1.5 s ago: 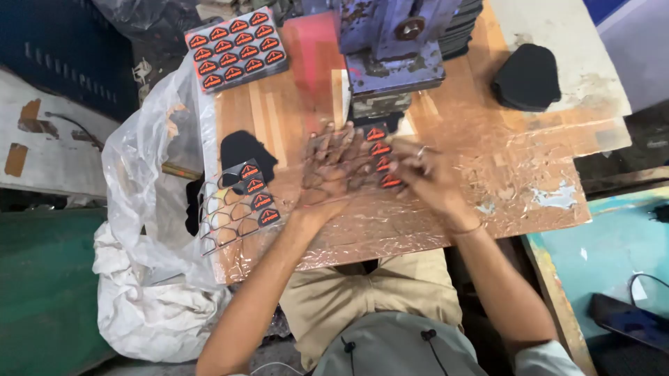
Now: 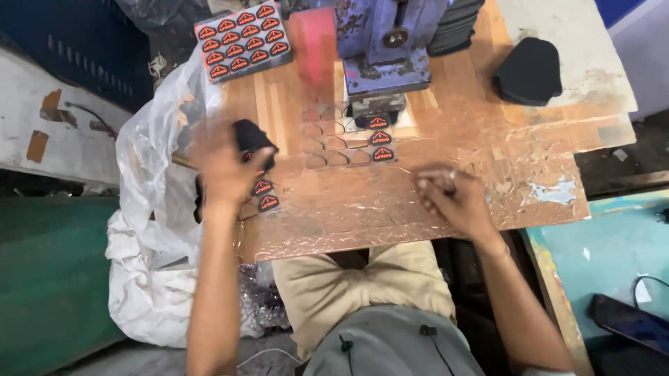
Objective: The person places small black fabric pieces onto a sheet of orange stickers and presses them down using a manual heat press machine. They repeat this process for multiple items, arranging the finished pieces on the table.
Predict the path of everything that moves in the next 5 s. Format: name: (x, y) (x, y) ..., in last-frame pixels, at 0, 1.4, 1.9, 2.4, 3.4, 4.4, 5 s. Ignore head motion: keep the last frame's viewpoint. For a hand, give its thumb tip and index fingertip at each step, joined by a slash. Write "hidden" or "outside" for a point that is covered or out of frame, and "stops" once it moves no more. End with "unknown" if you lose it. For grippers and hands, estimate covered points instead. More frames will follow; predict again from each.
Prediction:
clear sheet of orange stickers: (347, 136) (347, 136) (347, 136) (313, 178) (288, 202) (241, 191) (241, 191)
black fabric piece: (253, 144) (202, 207) hidden hidden hidden hidden hidden
black fabric piece: (376, 118) (376, 118) (376, 118) (376, 118) (295, 149) (251, 148) (251, 148)
left hand: (269, 151)/(230, 124) (219, 191)/(192, 171) (313, 149)/(284, 109) (329, 155)/(313, 122) (292, 184)/(289, 150) (335, 158)/(311, 111) (371, 162)/(355, 121)

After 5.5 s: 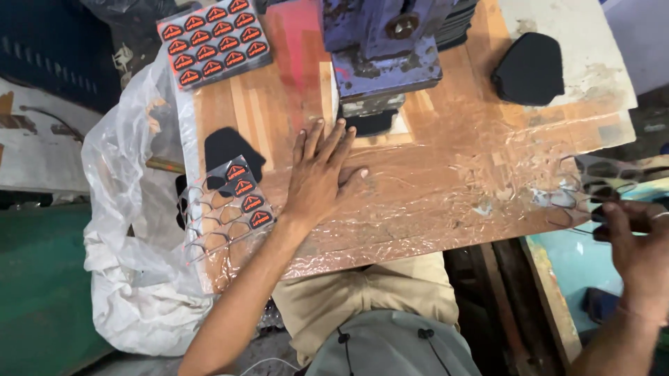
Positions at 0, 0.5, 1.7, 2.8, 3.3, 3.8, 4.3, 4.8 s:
clear sheet of orange stickers: (225, 209) (225, 209) (225, 209) (225, 209) (225, 209) (193, 247) (332, 246) (362, 273)
clear sheet of orange stickers: (585, 191) (324, 185) (323, 148) (339, 131) stops
black fabric piece: (232, 158) (232, 158) (232, 158) (232, 158) (232, 158) (175, 198) (342, 188) (348, 201)
left hand: (365, 171)/(351, 127) (356, 171)/(356, 141) (368, 180)/(352, 139) (355, 162)/(355, 134) (349, 164)/(347, 137) (206, 205)/(191, 194) (349, 181)/(351, 170) (351, 197)/(346, 176)
right hand: (602, 209)/(608, 213) (344, 208)/(341, 190) (364, 140)/(361, 128) (386, 134)/(389, 121) (387, 138)/(388, 124) (429, 211)/(428, 198) (358, 205)/(357, 179) (418, 253)/(415, 248)

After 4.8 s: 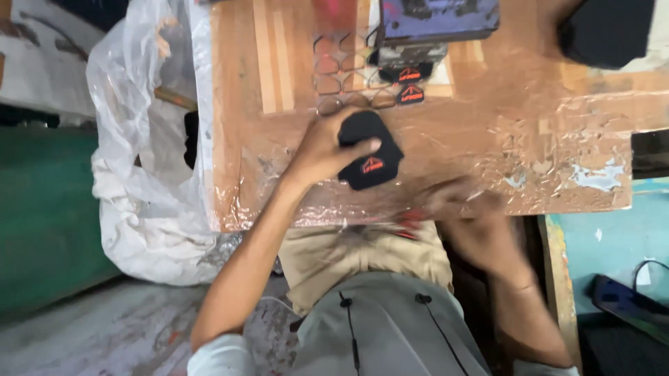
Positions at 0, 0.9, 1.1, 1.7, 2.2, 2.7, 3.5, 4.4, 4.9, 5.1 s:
clear sheet of orange stickers: (376, 225) (574, 139) (574, 139) (574, 139) (574, 139) (569, 132) (368, 89) (372, 54) (375, 57) (377, 63)
clear sheet of orange stickers: (364, 71) (367, 78) (375, 83) (244, 144) (241, 133) stops
black fabric piece: (405, 72) (405, 72) (405, 72) (259, 101) (248, 88) stops
black fabric piece: hidden hidden (628, 12) (421, 118) (410, 61) (414, 56) stops
left hand: (374, 145)/(371, 122) (410, 69)/(402, 22) (416, 62)/(411, 17) (261, 127)/(230, 71) (394, 104)/(386, 55) (390, 108)/(385, 63) (386, 112)/(384, 64) (390, 105)/(388, 61) (392, 107)/(390, 61) (394, 110)/(392, 66)
right hand: (438, 211)/(435, 205) (613, 117)/(643, 99) (604, 73)/(650, 29) (411, 197)/(431, 143) (420, 112)/(431, 59) (518, 159)/(556, 124) (412, 89)/(406, 73) (424, 67)/(428, 57) (427, 68)/(431, 59) (427, 73)/(430, 65)

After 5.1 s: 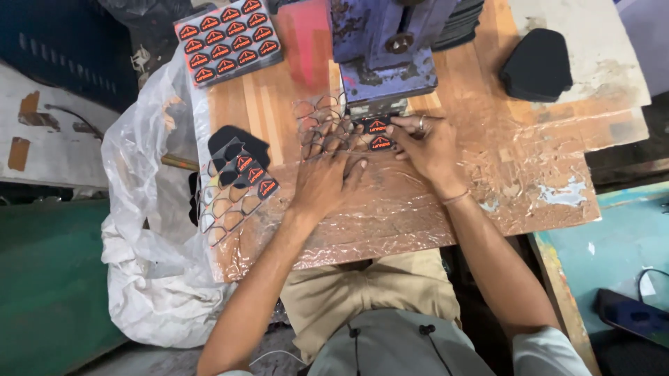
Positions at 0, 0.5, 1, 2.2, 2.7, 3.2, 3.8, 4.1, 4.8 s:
clear sheet of orange stickers: (343, 125) (337, 123) (337, 123) (347, 117) (346, 126) (235, 201) (217, 193) stops
clear sheet of orange stickers: (233, 192) (202, 203) (328, 215) (496, 185) (514, 179) (514, 179) (514, 179) (514, 179) (539, 196)
black fabric piece: (238, 154) (201, 167) (344, 180) hidden hidden hidden hidden hidden hidden
black fabric piece: (375, 123) (375, 123) (375, 123) (375, 123) (375, 123) (243, 168) (228, 162) stops
black fabric piece: hidden hidden hidden hidden (530, 67) (454, 88) (371, 111) stops
left hand: (363, 162)/(357, 126) (213, 177)/(197, 173) (350, 161)/(357, 154) (345, 119)/(311, 69) (367, 117)/(355, 79) (242, 196)/(222, 143) (366, 153)/(353, 111) (364, 152)/(349, 112) (364, 158)/(354, 121)
right hand: (390, 128)/(392, 121) (430, 201)/(430, 192) (358, 194)/(357, 182) (554, 156)/(548, 153) (528, 106)/(548, 74) (538, 123)/(540, 122) (388, 157)/(392, 108) (385, 159)/(388, 116) (565, 208)/(568, 204)

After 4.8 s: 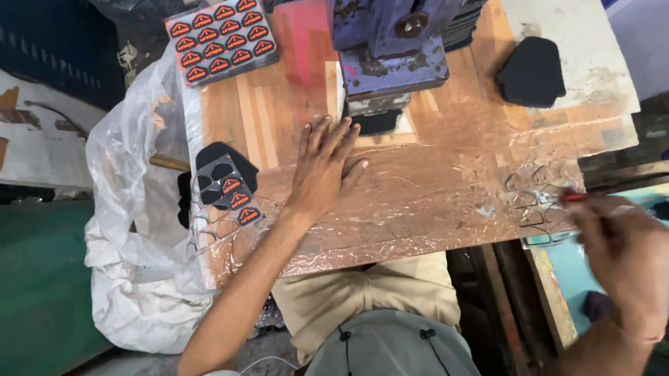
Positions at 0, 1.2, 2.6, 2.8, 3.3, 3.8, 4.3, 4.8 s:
clear sheet of orange stickers: (214, 207) (214, 207) (316, 250) (322, 228) (394, 278) (464, 179) (513, 174) (513, 174)
clear sheet of orange stickers: (544, 204) (332, 109) (330, 110) (330, 110) (330, 110) (330, 110) (340, 105) (313, 120)
black fabric piece: (226, 172) (226, 172) (335, 208) (337, 182) (333, 193) hidden hidden hidden
black fabric piece: (374, 122) (374, 122) (374, 122) (374, 122) (374, 122) (374, 122) (375, 114) (347, 130)
left hand: (364, 164)/(353, 127) (366, 165)/(352, 121) (334, 214)/(327, 196) (340, 169)/(341, 174) (332, 176)/(329, 155) (194, 194)/(156, 184) (367, 128)/(380, 110) (318, 165)/(331, 141)
right hand: (567, 214)/(570, 210) (388, 127)/(387, 116) (364, 227)/(361, 202) (357, 194)/(356, 183) (431, 245)/(421, 243) (524, 157)/(518, 149) (565, 146)/(596, 124) (528, 102)/(534, 82)

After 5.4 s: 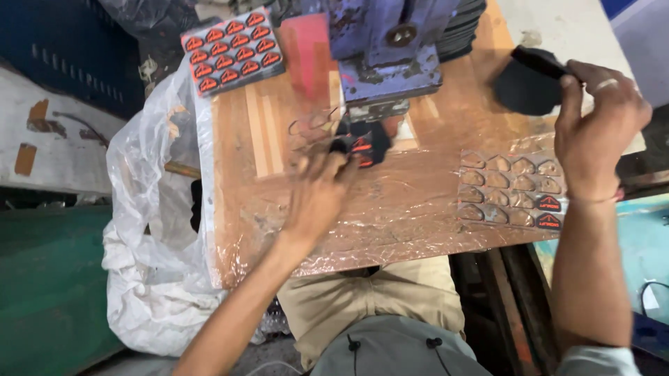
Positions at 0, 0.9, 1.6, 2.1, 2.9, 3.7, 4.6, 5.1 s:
clear sheet of orange stickers: (510, 190) (510, 190) (510, 190) (510, 190) (458, 201) (340, 124) (340, 123) (335, 126)
clear sheet of orange stickers: (329, 141) (298, 113) (232, 182) (232, 182) (232, 182) (232, 182) (232, 182) (255, 204)
black fabric piece: (362, 143) (317, 108) (262, 177) (262, 177) (262, 177) (262, 177) (262, 177) (275, 193)
black fabric piece: (544, 65) (494, 153) (376, 140) (374, 125) stops
left hand: (341, 165)/(350, 148) (318, 125)/(322, 116) (347, 185)/(331, 144) (370, 171)/(358, 131) (369, 176)/(359, 136) (368, 175)/(355, 133) (370, 177)/(357, 133) (269, 187)/(260, 162)
right hand: (570, 86)/(570, 76) (527, 171)/(529, 162) (384, 206)/(395, 155) (384, 167)/(390, 129) (494, 215)/(489, 196) (391, 135)/(394, 127) (390, 137)/(393, 130) (409, 213)/(412, 206)

